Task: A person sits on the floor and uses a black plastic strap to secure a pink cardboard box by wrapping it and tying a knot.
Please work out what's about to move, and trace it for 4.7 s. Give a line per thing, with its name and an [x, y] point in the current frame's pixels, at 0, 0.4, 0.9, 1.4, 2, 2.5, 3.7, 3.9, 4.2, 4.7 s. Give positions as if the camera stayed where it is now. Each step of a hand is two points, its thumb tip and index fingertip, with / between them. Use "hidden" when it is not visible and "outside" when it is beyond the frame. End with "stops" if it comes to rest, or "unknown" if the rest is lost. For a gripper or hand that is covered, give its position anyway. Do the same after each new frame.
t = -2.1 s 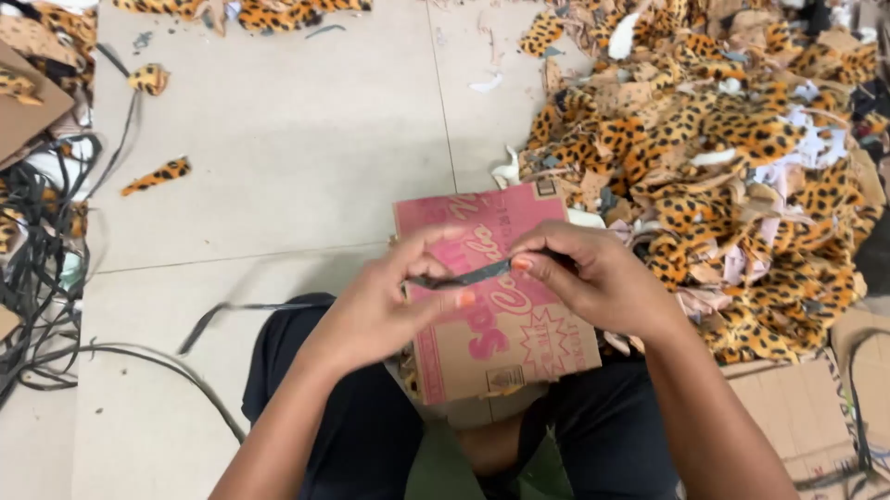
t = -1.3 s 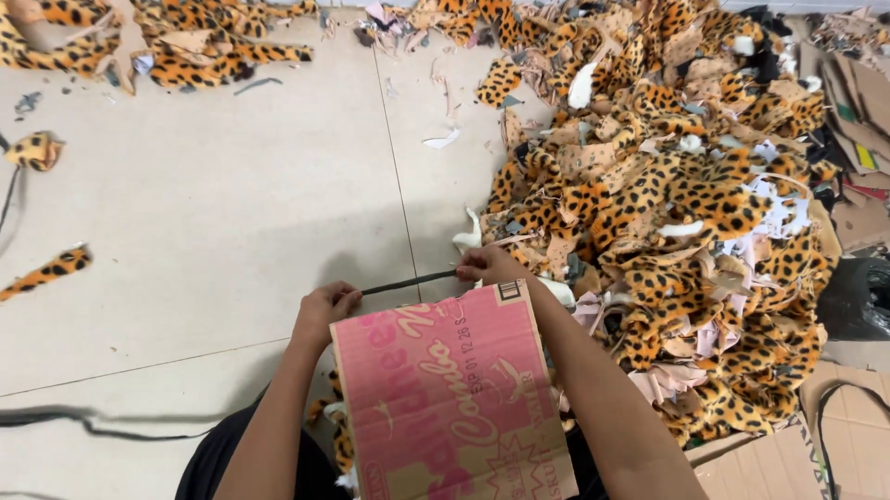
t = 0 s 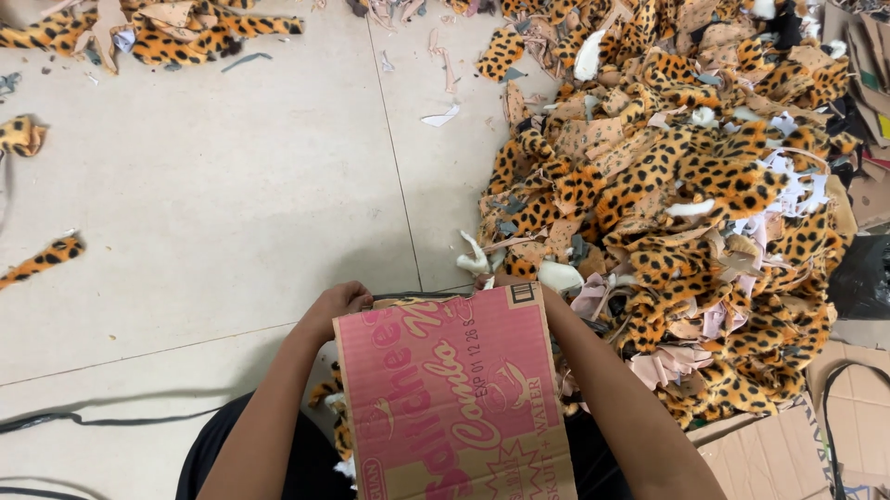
pink cardboard bundle with leopard fabric: [453, 406] [453, 406] [453, 406] [453, 406] [442, 399] [435, 407] [438, 369] [441, 370] [428, 368] [412, 360]
black plastic strap: [410, 296] [411, 294] [149, 393] [149, 388] [147, 383] [136, 389] [158, 333] [158, 332] [153, 330] [164, 331]
left hand: [369, 298]/[371, 304] [371, 299]/[370, 296] [371, 314]/[380, 307] [369, 314]/[375, 302] [368, 307]/[368, 291] [364, 312]/[362, 304] [345, 304]/[344, 292] [350, 315]/[336, 306] [336, 329]/[321, 318] [338, 347]/[324, 331]
right hand: [474, 304]/[473, 301] [473, 297]/[474, 294] [477, 290]/[478, 289] [478, 291]/[484, 295] [507, 328]/[506, 328] [514, 356]/[512, 341] [491, 443]/[497, 383] [497, 446]/[500, 388] [487, 454]/[488, 394] [485, 449]/[487, 386]

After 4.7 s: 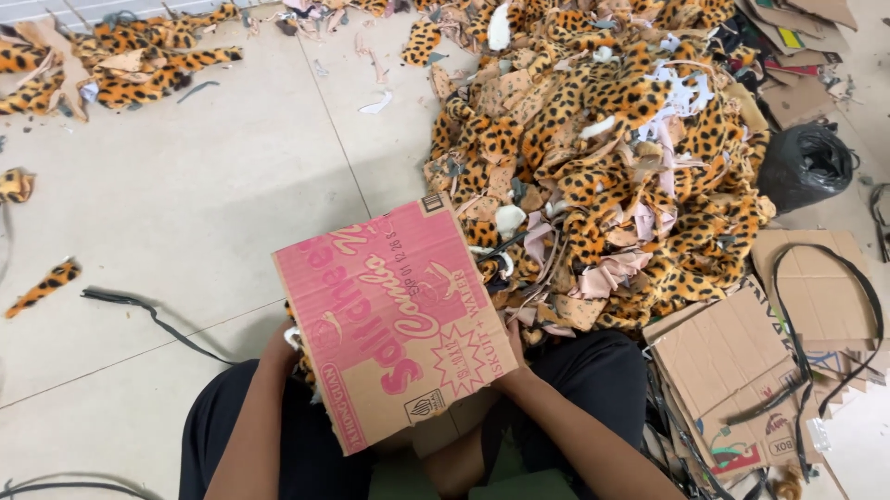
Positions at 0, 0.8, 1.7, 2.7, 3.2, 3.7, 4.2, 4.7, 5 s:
pink cardboard bundle with leopard fabric: [395, 322] [388, 322] [389, 316] [415, 317] [415, 317] [415, 317] [405, 319] [408, 322] [406, 327]
black plastic strap: [167, 328] [232, 354] [527, 260] [222, 329] [261, 284] [287, 323] [374, 351] [426, 319] [427, 326]
left hand: [329, 327]/[315, 317] [181, 367]/[194, 363] [513, 342]/[495, 280] [319, 338]/[319, 347] [317, 325]/[311, 331] [294, 368]/[295, 370] [333, 368]/[347, 338] [405, 343]/[407, 312] [418, 342]/[421, 311]
right hand: [477, 391]/[470, 336] [504, 250]/[504, 248] [563, 253]/[566, 249] [501, 239]/[516, 249] [504, 243]/[504, 248] [517, 265]/[499, 273] [493, 305]/[469, 288] [473, 320]/[454, 302] [476, 311]/[451, 286]

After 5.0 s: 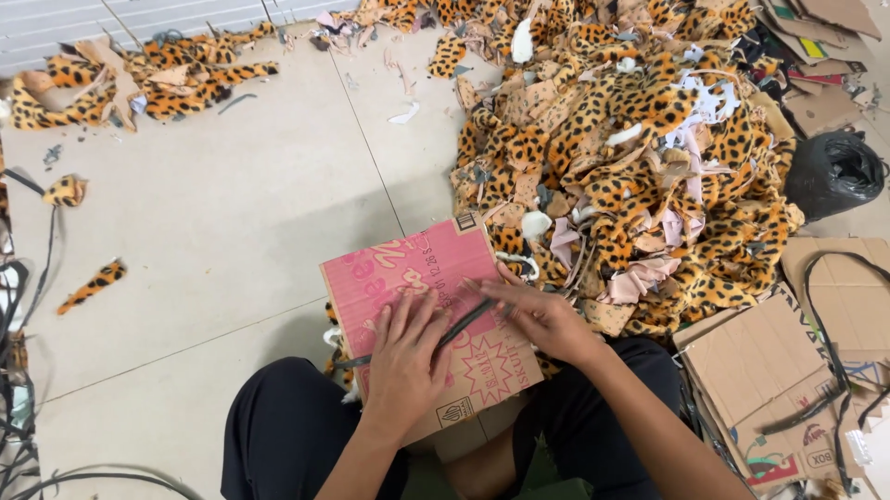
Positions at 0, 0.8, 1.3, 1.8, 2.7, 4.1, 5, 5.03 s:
black plastic strap: [456, 328] [461, 333] [446, 344] [444, 333] [411, 305] [423, 299] [441, 309] [440, 310]
left hand: [447, 344]/[451, 313] [457, 348]/[450, 317] [456, 351]/[453, 319] [440, 339]/[438, 341] [438, 348]/[421, 309] [422, 327]/[427, 321] [446, 333]/[449, 313] [447, 332]/[448, 311]
right hand: [504, 314]/[481, 288] [552, 275]/[532, 294] [426, 302]/[430, 326] [433, 286]/[427, 310] [412, 319]/[430, 340] [426, 300]/[427, 331] [436, 307]/[400, 323] [427, 316]/[393, 327]

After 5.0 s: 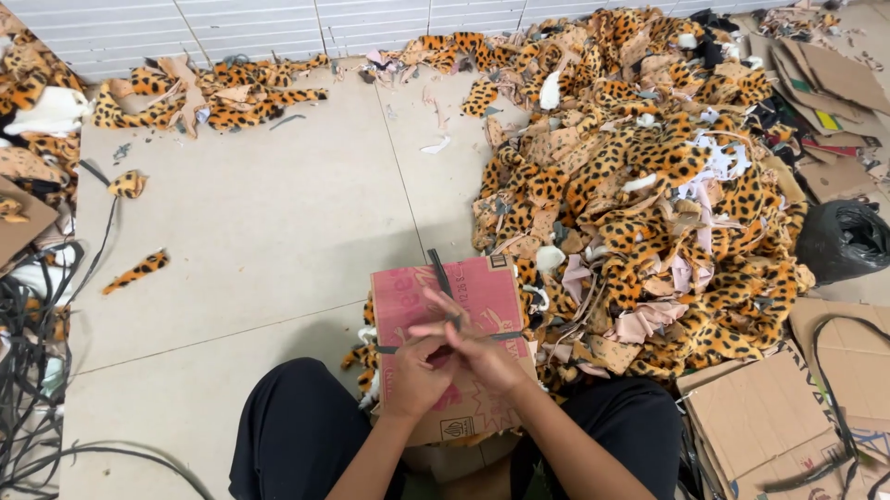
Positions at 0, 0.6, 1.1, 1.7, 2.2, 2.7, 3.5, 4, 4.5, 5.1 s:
pink cardboard bundle with leopard fabric: [451, 347] [460, 350] [459, 347] [432, 322] [428, 327] [431, 323] [433, 321] [429, 324] [426, 324] [423, 328]
black plastic strap: [456, 321] [481, 335] [478, 330] [450, 301] [435, 304] [427, 314] [441, 298] [443, 306] [426, 305] [424, 299]
left hand: [460, 344]/[463, 324] [435, 339]/[449, 309] [474, 340]/[479, 337] [448, 303]/[450, 298] [434, 300]/[439, 295] [421, 321]/[399, 289] [427, 304]/[426, 322] [426, 318]/[415, 341] [426, 322]/[406, 347] [412, 273]/[419, 279]
right hand: [445, 323]/[412, 331] [413, 344]/[402, 313] [476, 368]/[498, 328] [461, 305]/[456, 295] [437, 306]/[437, 309] [441, 326]/[434, 316] [449, 288]/[457, 293] [463, 290]/[465, 289] [429, 290]/[439, 305] [424, 302]/[433, 311]

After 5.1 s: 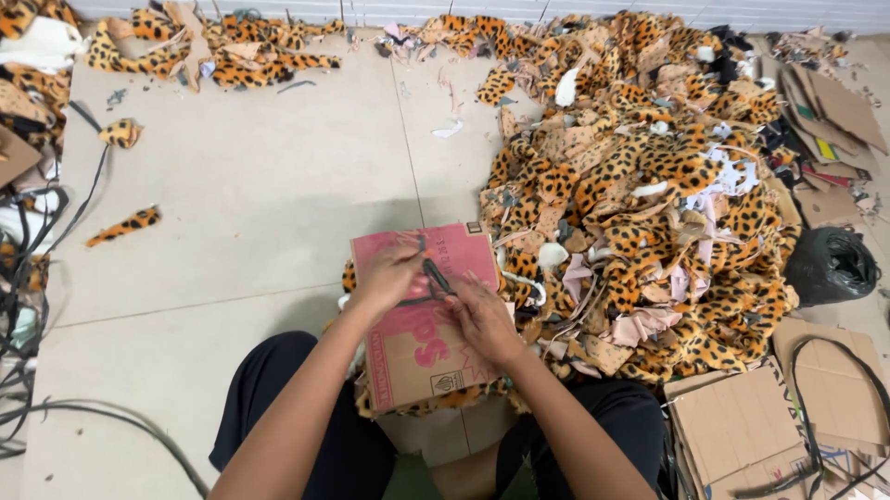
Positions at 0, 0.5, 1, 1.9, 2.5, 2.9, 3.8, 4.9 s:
black plastic strap: [437, 286] [451, 280] [453, 284] [458, 298] [442, 301] stops
left hand: [426, 258]/[431, 265] [441, 302]/[443, 289] [442, 305]/[448, 301] [451, 303]/[451, 297] [446, 303]/[454, 303] [444, 299]/[431, 292] [438, 316]/[431, 315] [450, 311]/[442, 313]
right hand: [438, 289]/[445, 299] [453, 293]/[458, 300] [455, 288]/[462, 297] [480, 275]/[480, 277] [450, 308]/[450, 285] [444, 311]/[452, 297] [448, 308]/[445, 307] [451, 303]/[447, 304]

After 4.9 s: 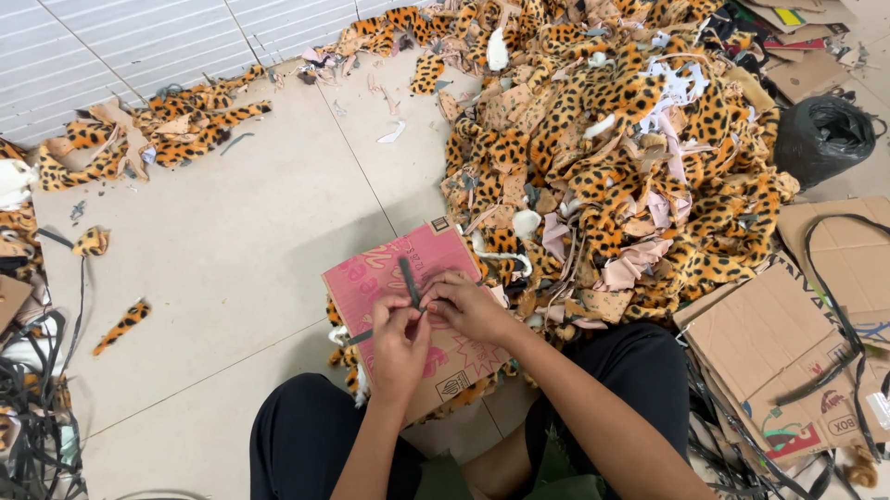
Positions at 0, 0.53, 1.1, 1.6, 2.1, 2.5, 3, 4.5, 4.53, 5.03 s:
pink cardboard bundle with leopard fabric: [417, 321] [417, 325] [416, 326] [420, 320] [421, 316] [414, 329] [434, 315] [415, 326] [413, 327] [422, 296]
black plastic strap: [416, 303] [418, 311] [420, 315] [421, 307] [416, 301] [404, 323] [429, 299] [406, 314] [403, 315] [431, 286]
left hand: [427, 315]/[419, 320] [420, 329]/[413, 336] [424, 340]/[413, 346] [379, 338]/[334, 323] [355, 317]/[322, 328] [356, 343]/[366, 334] [374, 343]/[355, 331] [403, 260]/[376, 255] [398, 261]/[373, 255] [425, 255]/[414, 239]
right hand: [426, 307]/[424, 309] [426, 300]/[427, 301] [427, 295]/[426, 290] [433, 305]/[449, 260] [457, 283]/[485, 254] [453, 315]/[486, 276] [488, 289]/[499, 271] [401, 403]/[419, 335] [400, 403]/[416, 335] [474, 347]/[469, 320]

